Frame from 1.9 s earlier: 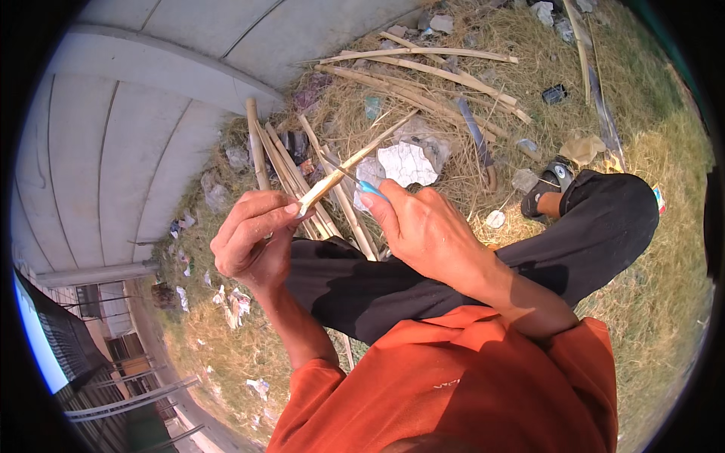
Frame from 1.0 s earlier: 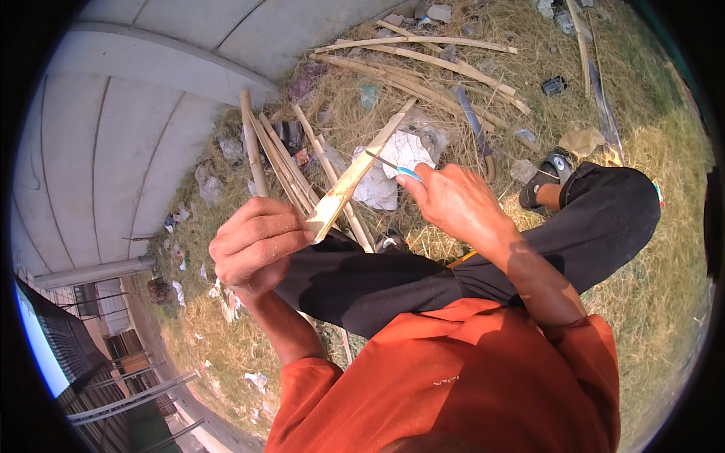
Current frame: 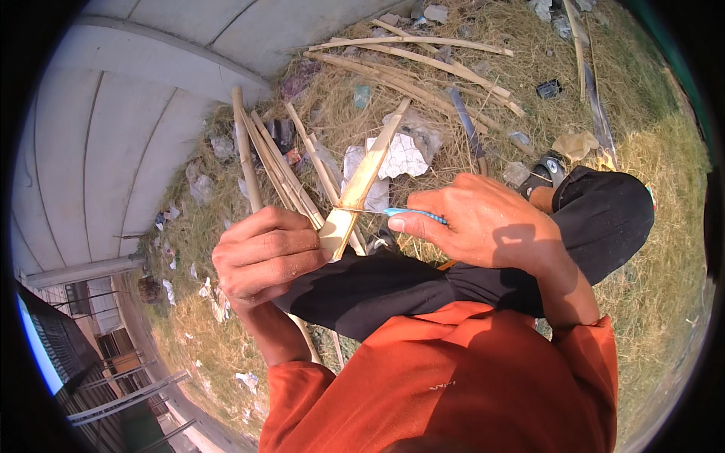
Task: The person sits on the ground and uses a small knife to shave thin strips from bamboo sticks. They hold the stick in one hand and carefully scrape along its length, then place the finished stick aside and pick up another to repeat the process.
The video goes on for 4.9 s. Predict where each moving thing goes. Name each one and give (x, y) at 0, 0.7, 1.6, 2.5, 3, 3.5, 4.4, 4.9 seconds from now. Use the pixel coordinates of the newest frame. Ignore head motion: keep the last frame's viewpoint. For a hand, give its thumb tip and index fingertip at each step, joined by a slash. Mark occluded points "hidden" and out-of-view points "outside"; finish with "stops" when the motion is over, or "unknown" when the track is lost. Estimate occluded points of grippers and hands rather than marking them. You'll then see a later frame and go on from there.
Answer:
long flat bamboo strip: (367, 170) (365, 178) (308, 141) (313, 144) (297, 122) (307, 123) (246, 140) (200, 220)
small blue-handled knife: (389, 212) (450, 180) (306, 166) (340, 144) (372, 137) (340, 136) (417, 144) (327, 165)
left hand: (311, 268)/(317, 251) (309, 273)/(312, 255) (254, 186)/(225, 171) (256, 191)/(237, 176) (204, 147)/(220, 130) (226, 175)/(239, 155) (84, 223)/(94, 203) (45, 251)/(49, 225)
right hand: (404, 213)/(429, 219) (452, 187)/(477, 190) (329, 195)/(333, 173) (360, 164)/(362, 145) (384, 161)/(386, 159) (349, 151)/(359, 145) (419, 155)/(425, 156) (339, 190)/(345, 185)

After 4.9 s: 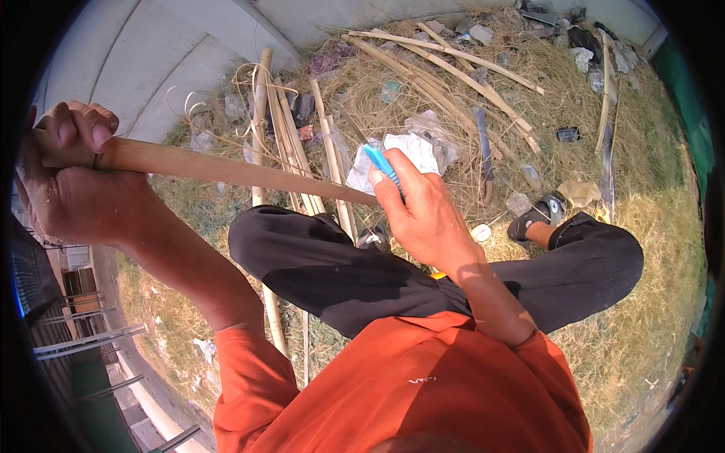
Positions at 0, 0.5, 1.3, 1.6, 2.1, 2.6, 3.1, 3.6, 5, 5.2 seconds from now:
long flat bamboo strip: (232, 171) (234, 176) (237, 183) (225, 170) (211, 200) (202, 232) (226, 229) (236, 230) (264, 227) (256, 217)
small blue-handled knife: (370, 151) (284, 206) (358, 176) (426, 210) (233, 224) (244, 239) (283, 233) (324, 221) (397, 189) (419, 197)
right hand: (379, 178)/(381, 175) (311, 235)/(313, 219) (367, 188)/(373, 183) (424, 206)/(429, 205) (268, 265)/(275, 244) (292, 286)/(294, 262) (318, 273)/(328, 257) (350, 250)/(363, 245) (404, 202)/(409, 201) (422, 202)/(427, 204)

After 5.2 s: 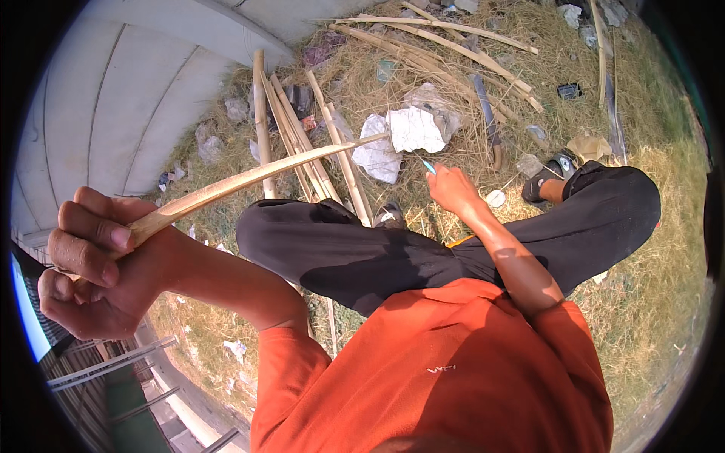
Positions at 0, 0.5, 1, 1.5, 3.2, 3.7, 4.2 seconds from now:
long flat bamboo strip: (252, 177) (236, 145) (241, 151) (243, 136) hidden (297, 113) hidden
small blue-handled knife: (426, 164) (352, 152) (338, 141) (387, 146) (434, 154) (404, 133) (423, 144)
left hand: (55, 289)/(87, 285) (32, 210)/(51, 175) (45, 214)/(66, 185) (48, 166)/(64, 155) unknown
right hand: (429, 168)/(435, 170) (355, 173)/(363, 167) (359, 159)/(367, 156) (391, 156)/(399, 157) (440, 161)/(445, 160) (409, 145)/(416, 144) (430, 152)/(434, 153)

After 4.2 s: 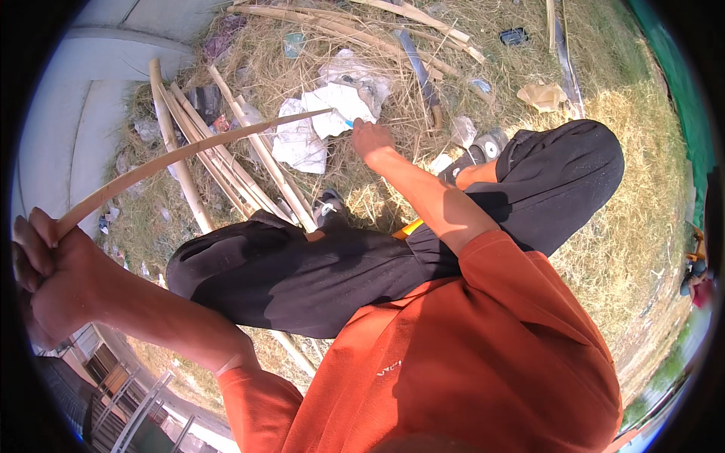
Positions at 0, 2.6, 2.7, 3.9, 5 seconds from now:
small blue-handled knife: (349, 122) (361, 136) (364, 136) (327, 133) (357, 131)
right hand: (359, 131)/(363, 130) (368, 147)/(374, 143) (369, 150)/(376, 146) (337, 146)/(344, 145) (363, 142)/(370, 140)

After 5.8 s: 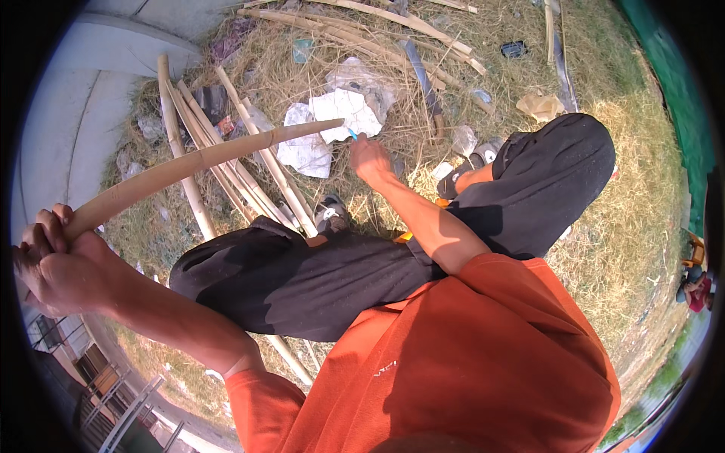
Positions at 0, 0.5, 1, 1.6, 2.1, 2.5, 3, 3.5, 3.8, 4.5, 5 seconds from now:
long flat bamboo strip: (202, 160) (176, 168) (182, 156) (185, 150) (185, 153) (185, 151) (194, 145) (209, 134) (209, 141) (208, 131) (210, 130)
small blue-handled knife: (352, 134) (281, 131) (252, 139) (302, 118) (265, 136) (296, 123) (324, 119) (314, 118) (314, 124) (347, 109) (368, 112)
right hand: (357, 147)/(362, 146) (293, 154)/(303, 154) (275, 171)/(283, 159) (317, 141)/(324, 136) (297, 153)/(307, 149) (312, 139)/(320, 136) (336, 139)/(344, 140) (328, 139)/(335, 136) (334, 141)/(342, 140) (353, 122)/(360, 121) (375, 122)/(377, 122)

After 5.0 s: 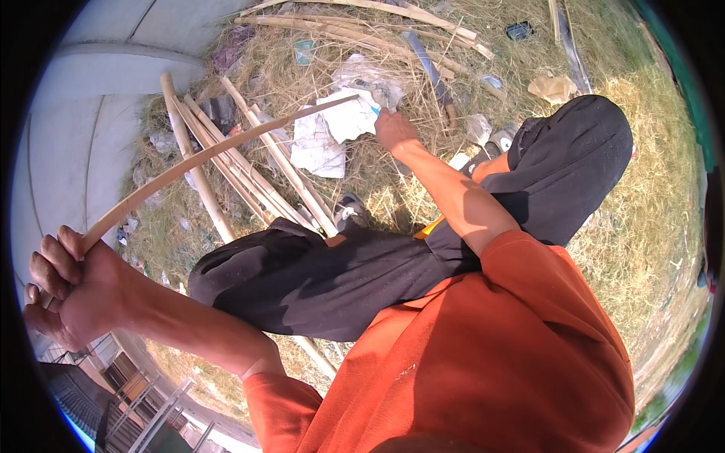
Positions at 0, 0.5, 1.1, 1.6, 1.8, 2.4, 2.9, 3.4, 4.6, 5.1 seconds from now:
long flat bamboo strip: (210, 153) (203, 151) (214, 151) (210, 150) (207, 153) (196, 158) (184, 163) (188, 154) (196, 148) (203, 152)
small blue-handled knife: (374, 110) (332, 114) (337, 109) (358, 107) (371, 109) (363, 106) (373, 114) (308, 108) (343, 97) (348, 99)
left hand: (35, 289)/(56, 305) (37, 264)/(42, 276) (38, 278)/(53, 300) (33, 284)/(49, 300) unknown
right hand: (383, 119)/(385, 118) (340, 130)/(347, 127) (352, 127)/(356, 125) (370, 117)/(372, 117) (379, 117)/(380, 117) (374, 117)/(376, 114) (377, 126)/(383, 127) (322, 129)/(329, 125) (352, 107)/(358, 103) (361, 113)/(363, 115)

